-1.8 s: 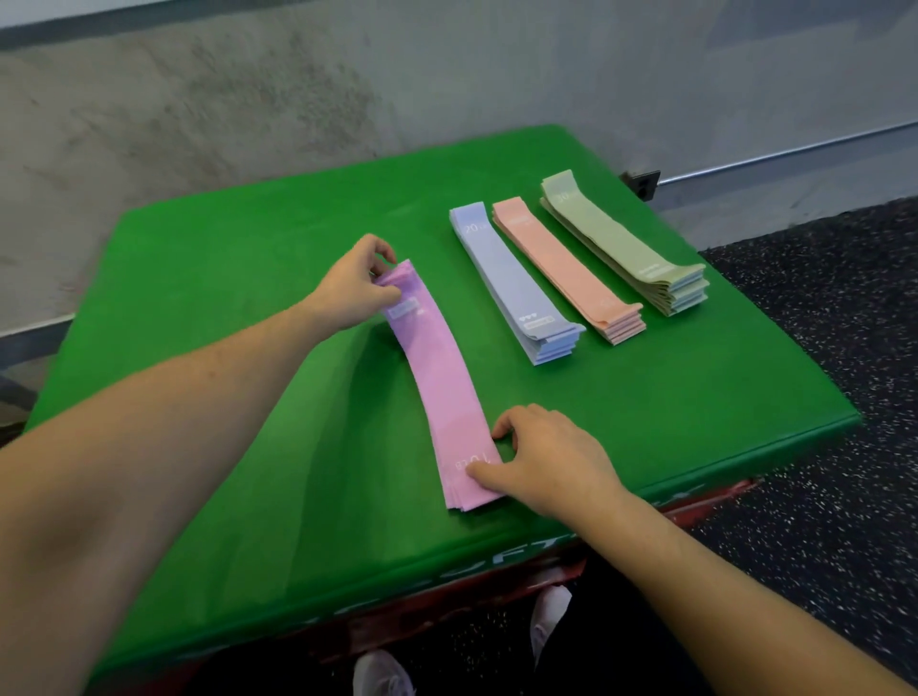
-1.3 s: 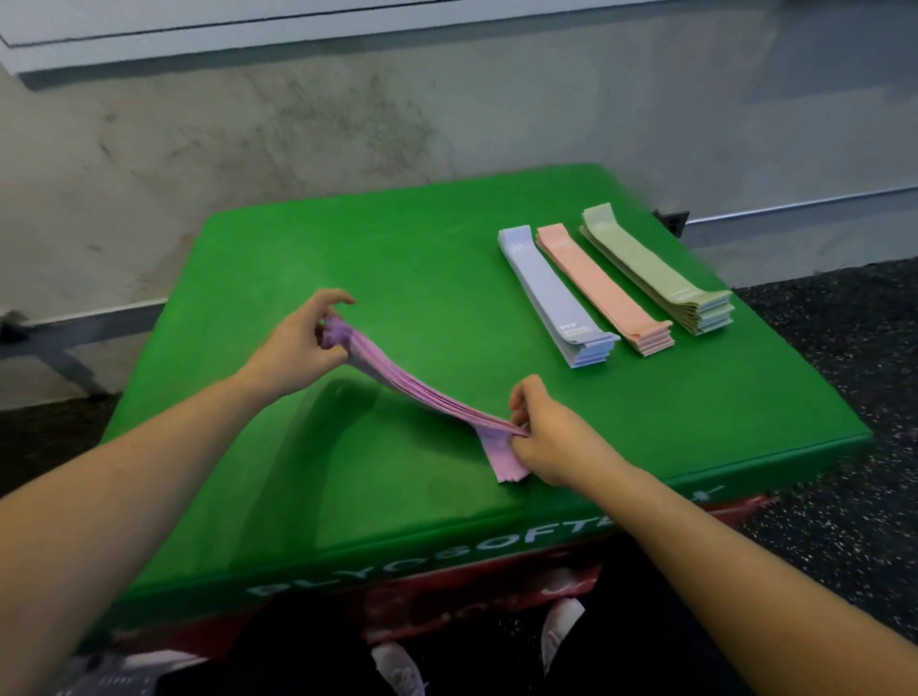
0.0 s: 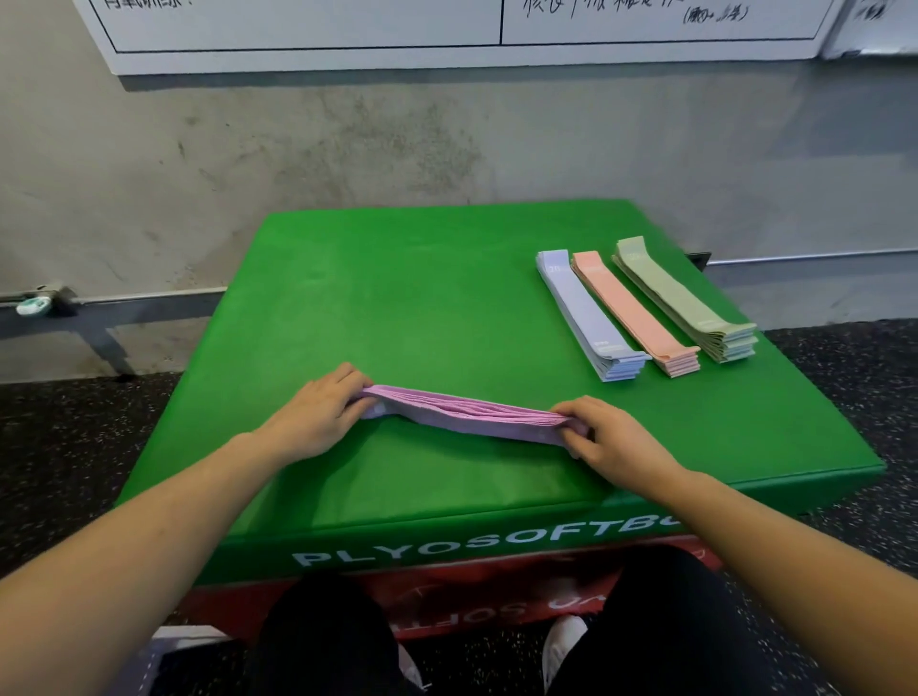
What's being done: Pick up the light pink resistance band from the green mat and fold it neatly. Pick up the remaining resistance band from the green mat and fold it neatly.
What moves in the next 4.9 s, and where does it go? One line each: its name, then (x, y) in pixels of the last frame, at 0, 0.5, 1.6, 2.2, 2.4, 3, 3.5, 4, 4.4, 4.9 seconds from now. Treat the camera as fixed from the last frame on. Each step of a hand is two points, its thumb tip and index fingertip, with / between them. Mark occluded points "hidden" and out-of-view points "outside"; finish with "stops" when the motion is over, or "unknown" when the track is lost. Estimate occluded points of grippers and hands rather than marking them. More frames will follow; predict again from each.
stack of pink resistance bands: (462, 413) (466, 387) (520, 328) (526, 322) stops
left hand: (374, 401)/(371, 400) (375, 355)/(372, 348) (496, 269)/(496, 253) (442, 303)/(439, 286) (345, 353)/(345, 336) outside outside outside outside outside
right hand: (561, 433)/(549, 420) (556, 419)/(557, 415) (557, 365)/(543, 359) (527, 377)/(517, 370) (464, 397)/(454, 386) (33, 583)/(16, 577) outside outside outside outside

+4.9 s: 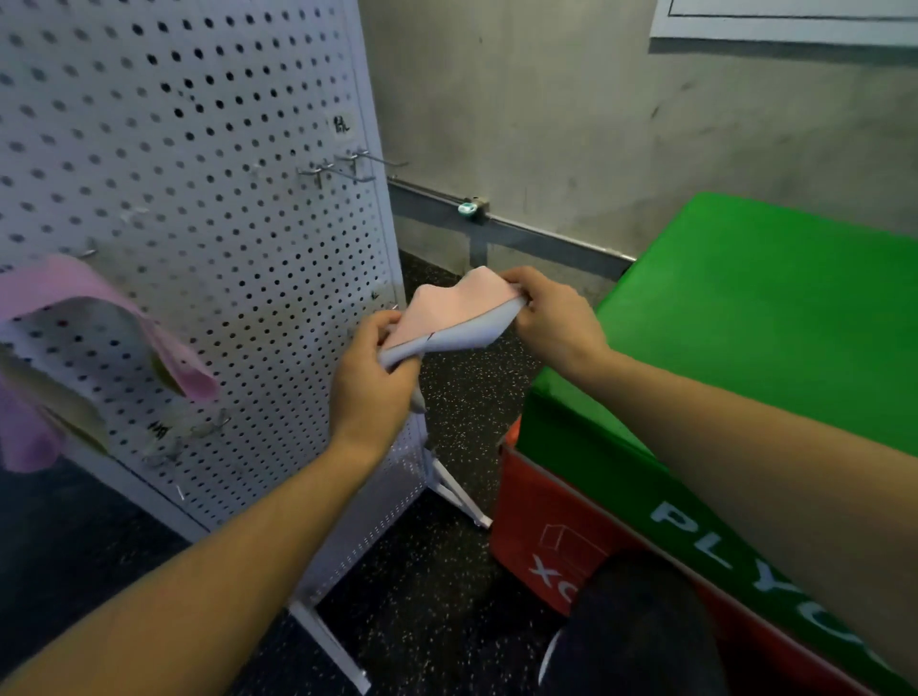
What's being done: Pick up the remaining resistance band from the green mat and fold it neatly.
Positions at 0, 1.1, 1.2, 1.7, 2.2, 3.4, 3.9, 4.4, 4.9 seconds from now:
light blue resistance band: (462, 334) outside outside outside outside outside outside outside outside
peach-pink resistance band: (452, 303) (850, 440) outside stops
left hand: (413, 348)/(402, 316) (837, 402)/(819, 389) (850, 387)/(837, 383) outside outside outside outside outside outside
right hand: (516, 305)/(498, 278) outside outside outside unknown

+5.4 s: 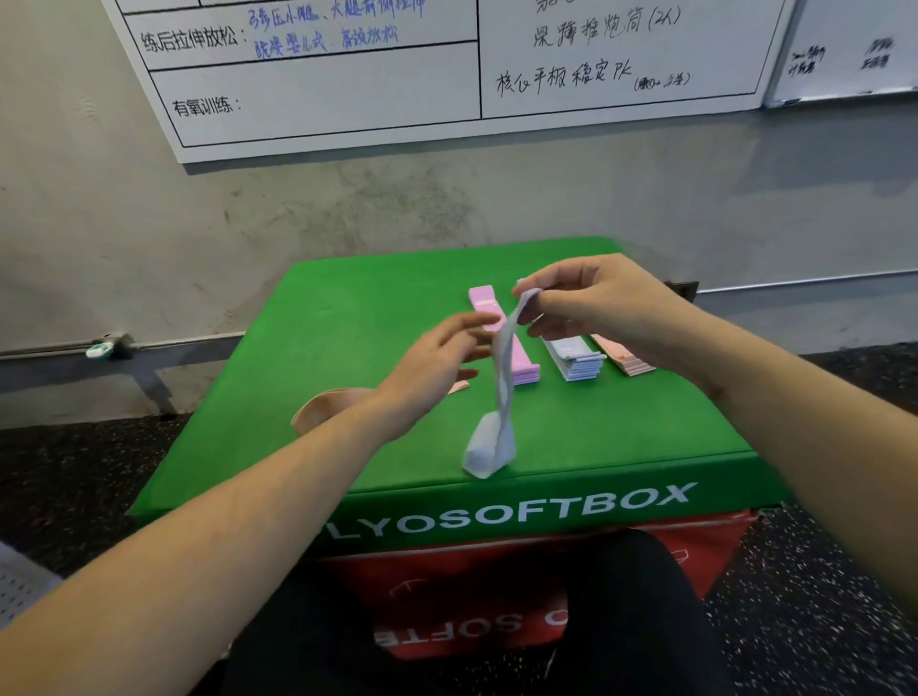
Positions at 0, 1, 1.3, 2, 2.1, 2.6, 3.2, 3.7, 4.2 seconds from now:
light blue resistance band: (503, 380) (552, 313) (566, 288) (555, 328) (554, 329) (554, 331) (553, 321) stops
peach-pink resistance band: (344, 400) (344, 400) (344, 400) (344, 400) (344, 400) (344, 400) (344, 400) (389, 359) (385, 366)
left hand: (477, 335)/(501, 326) (526, 255)/(529, 242) (535, 249)/(537, 232) (539, 280)/(531, 268) (535, 283)/(527, 269) (531, 290)/(526, 276) (483, 324)/(489, 315) (413, 391)/(409, 374) (409, 399)/(411, 373)
right hand: (529, 301)/(515, 300) (578, 362)/(583, 342) (594, 322)/(597, 306) (584, 348)/(575, 333) (583, 345)/(571, 342) (570, 349)/(569, 353) (516, 351)/(510, 350) (449, 394)/(449, 376) (442, 383)/(442, 378)

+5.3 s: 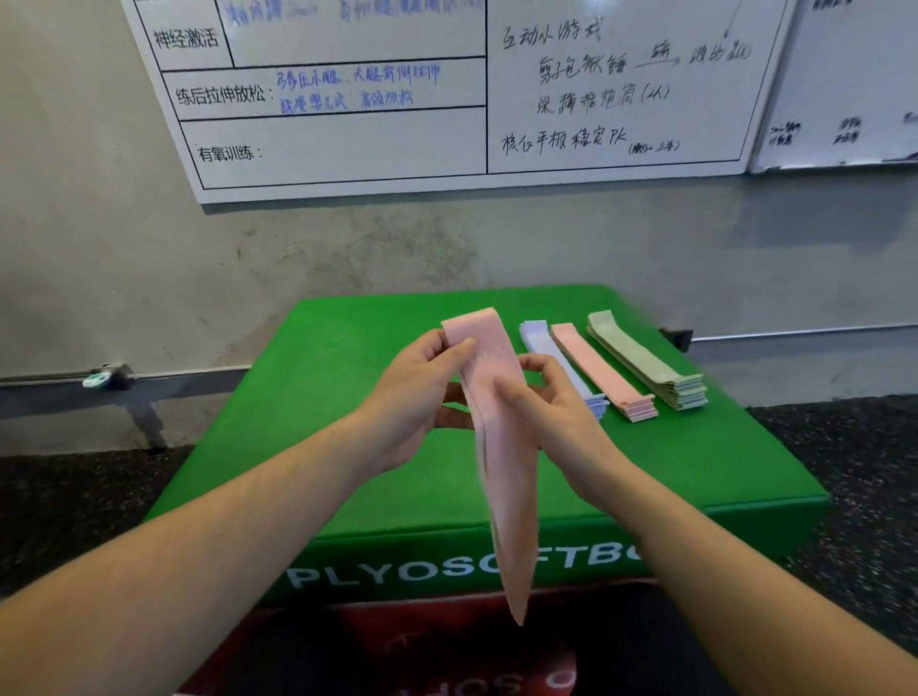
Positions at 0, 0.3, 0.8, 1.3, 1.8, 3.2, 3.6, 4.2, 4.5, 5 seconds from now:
peach-pink resistance band: (505, 438) (503, 418) (492, 427) (513, 448) (564, 425) (595, 365) (597, 374) (596, 364) stops
left hand: (474, 344)/(487, 343) (470, 334)/(482, 333) (426, 360)/(433, 332) (456, 379)/(451, 354) (520, 347)/(519, 346) (557, 313)/(566, 313) (554, 320)/(564, 318) (582, 327)/(581, 320) (533, 345)/(530, 341) (274, 462)/(273, 449)
right hand: (493, 379)/(497, 372) (508, 430)/(496, 438) (526, 471)/(509, 473) (558, 492)/(556, 493) (626, 478)/(617, 457) (635, 390)/(632, 393) (636, 407)/(631, 408) (636, 388)/(626, 386) (595, 385)/(584, 377) (347, 447)/(333, 432)

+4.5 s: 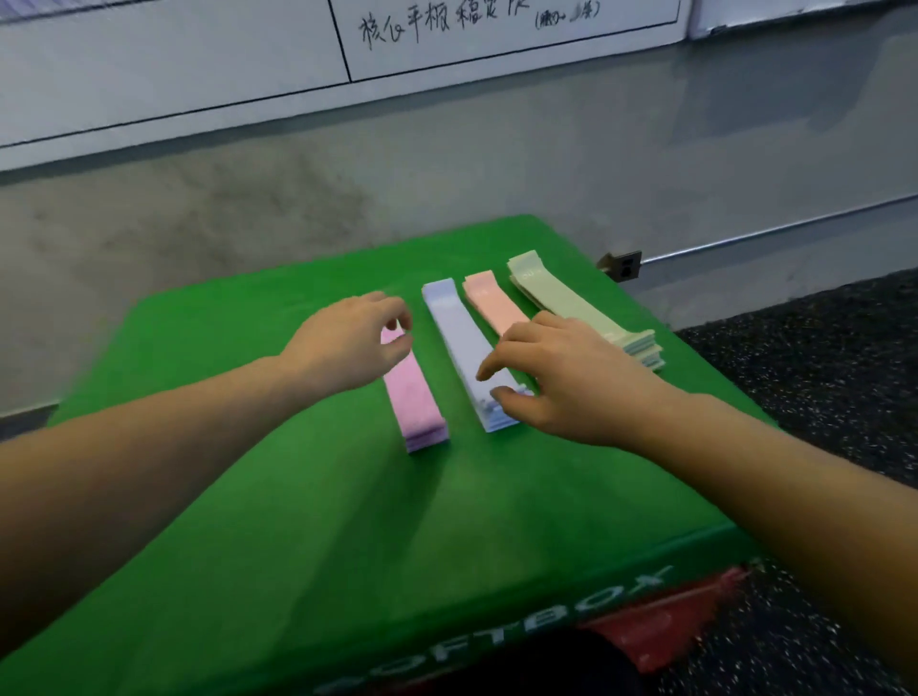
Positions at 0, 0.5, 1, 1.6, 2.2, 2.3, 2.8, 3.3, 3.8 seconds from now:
pink resistance band: hidden hidden hidden hidden hidden hidden hidden outside (228, 560)
light green resistance band: hidden hidden hidden hidden hidden hidden hidden (6, 681) (283, 578)
left hand: (412, 331)/(410, 324) outside unknown
right hand: (495, 392)/(482, 379) outside unknown

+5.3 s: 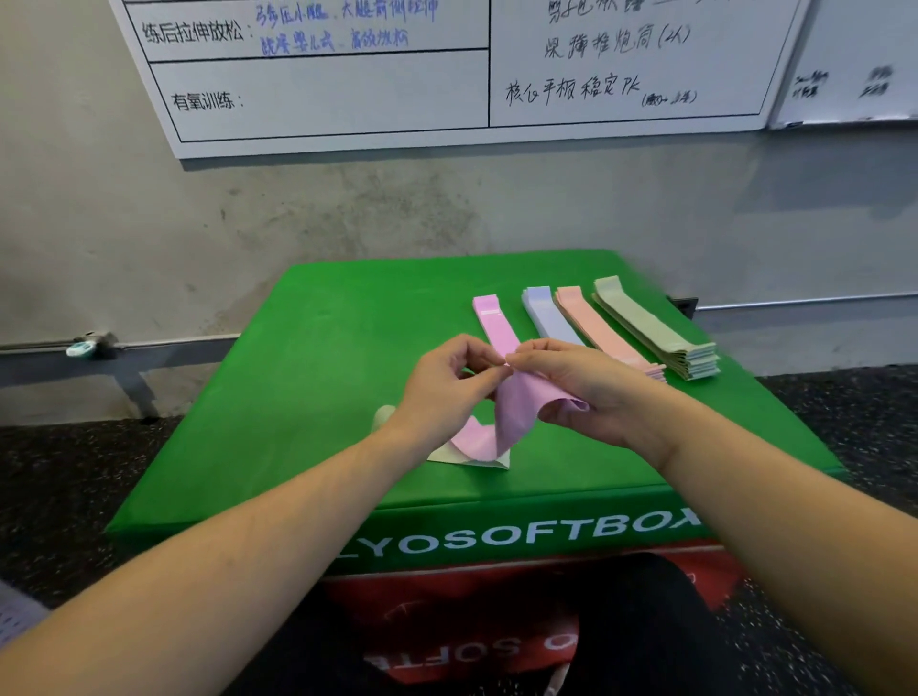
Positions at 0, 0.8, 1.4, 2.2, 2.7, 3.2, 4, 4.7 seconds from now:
pink resistance band: (516, 408) (520, 430) (527, 426) (549, 432) (551, 437) (545, 397) (522, 325) (508, 321)
left hand: (506, 372)/(502, 365) (533, 367)/(515, 379) (540, 370)/(532, 376) (538, 350)/(554, 369) (557, 361)/(570, 352) (522, 310)/(537, 309) (474, 264)/(482, 255) (482, 274)/(481, 270)
right hand: (503, 364)/(510, 363) (541, 364)/(547, 340) (542, 347)/(541, 342) (588, 349)/(571, 327) (568, 346)/(571, 338) (548, 374)/(549, 360) (563, 375)/(564, 365) (538, 356)/(531, 354)

